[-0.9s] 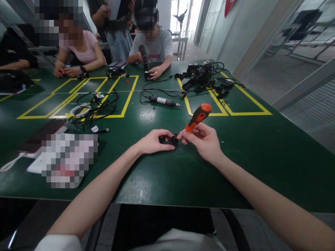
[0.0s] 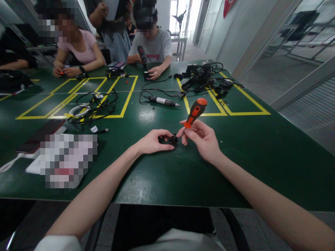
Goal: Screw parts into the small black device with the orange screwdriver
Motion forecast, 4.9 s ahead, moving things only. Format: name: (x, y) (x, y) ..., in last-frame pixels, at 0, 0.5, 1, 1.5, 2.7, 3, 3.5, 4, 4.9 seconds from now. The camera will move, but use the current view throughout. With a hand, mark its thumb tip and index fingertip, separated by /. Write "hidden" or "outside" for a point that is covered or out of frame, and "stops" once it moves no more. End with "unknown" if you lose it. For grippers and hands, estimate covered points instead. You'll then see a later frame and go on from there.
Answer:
orange and black screwdriver: (192, 117) (191, 116) (194, 120) (194, 120) (199, 121) (192, 122) (195, 122) (193, 122) (190, 120)
right hand: (184, 130)/(180, 127) (184, 128)/(181, 131) (179, 134)/(184, 134) (182, 130)/(186, 132) (181, 132)/(185, 134) (179, 135)/(182, 134) (181, 134)/(184, 135) (180, 133)/(183, 134) (184, 129)/(179, 132)

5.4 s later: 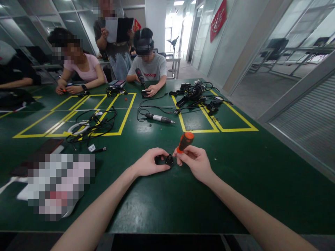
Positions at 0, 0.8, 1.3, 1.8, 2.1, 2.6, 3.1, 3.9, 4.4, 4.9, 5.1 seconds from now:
orange and black screwdriver: (183, 144) (186, 138) (183, 140) (187, 140) (183, 138) (183, 142) (182, 144) (187, 139) (187, 143) (186, 143) (187, 139)
right hand: (176, 154)/(175, 156) (178, 150)/(179, 149) (176, 153)/(178, 151) (178, 151)/(180, 150) (179, 149)/(175, 152) (176, 152)/(175, 154) (175, 153)/(175, 156) (178, 152)/(177, 151) (175, 155)/(178, 152) (177, 152)/(179, 154) (181, 150)/(177, 150)

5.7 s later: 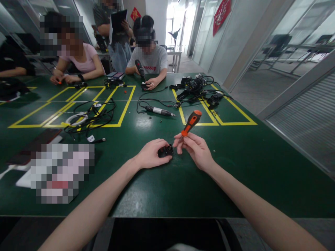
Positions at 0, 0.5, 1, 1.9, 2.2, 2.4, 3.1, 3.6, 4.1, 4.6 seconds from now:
orange and black screwdriver: (188, 127) (187, 130) (188, 132) (184, 130) (187, 134) (185, 132) (184, 129) (185, 129) (191, 132) (176, 151)
small black device: (165, 151) (166, 151) (165, 150) (165, 149) (165, 150) (165, 150) (165, 150) (166, 150) (167, 149) (169, 144)
right hand: (183, 138)/(177, 143) (179, 140)/(176, 144) (176, 143)/(178, 144) (178, 142)/(174, 141) (175, 144)/(176, 145) (177, 142)/(174, 145) (179, 141)/(175, 142) (179, 141)/(174, 141) (180, 142)/(176, 147) (176, 146)/(175, 144)

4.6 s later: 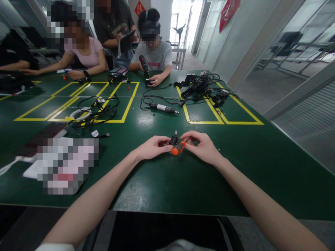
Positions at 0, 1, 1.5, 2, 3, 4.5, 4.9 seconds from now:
orange and black screwdriver: (180, 148) (184, 154) (177, 158) (179, 160) (183, 154) (197, 125) (194, 128)
small black device: (173, 141) (173, 143) (171, 143) (172, 142) (170, 143) (166, 144) (169, 146)
left hand: (177, 150)/(176, 148) (175, 152)/(171, 153) (175, 147)/(171, 150) (174, 148)/(171, 150) (174, 148)/(176, 147) (169, 152)/(172, 143) (173, 155)/(172, 144)
right hand: (180, 143)/(179, 141) (178, 149)/(177, 152) (177, 148)/(175, 151) (178, 147)/(177, 152) (177, 145)/(179, 149) (186, 131)/(186, 143) (184, 135)/(183, 146)

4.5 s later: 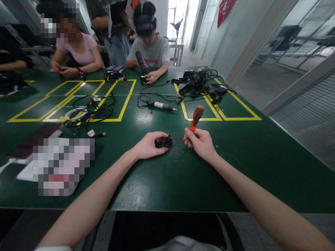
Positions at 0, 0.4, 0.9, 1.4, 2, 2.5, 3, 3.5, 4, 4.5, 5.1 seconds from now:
orange and black screwdriver: (195, 122) (192, 125) (209, 127) (197, 126) (190, 130) (186, 125) (186, 126) (194, 131) (190, 124) stops
left hand: (167, 150)/(170, 141) (171, 153)/(170, 142) (173, 151)/(172, 143) (173, 151)/(172, 145) (174, 151)/(172, 144) (174, 151)/(170, 145) (173, 150)/(168, 147) (173, 153)/(169, 147) (173, 154)/(167, 148) (173, 152)/(172, 143) (173, 154)/(171, 147)
right hand: (183, 128)/(184, 140) (181, 132)/(181, 143) (191, 130)/(184, 142) (179, 138)/(176, 139) (174, 141)/(181, 143) (178, 139)/(174, 144) (178, 140)/(176, 141) (176, 142)/(180, 137) (179, 137)/(181, 134) (181, 138)/(181, 138) (181, 139)/(182, 135)

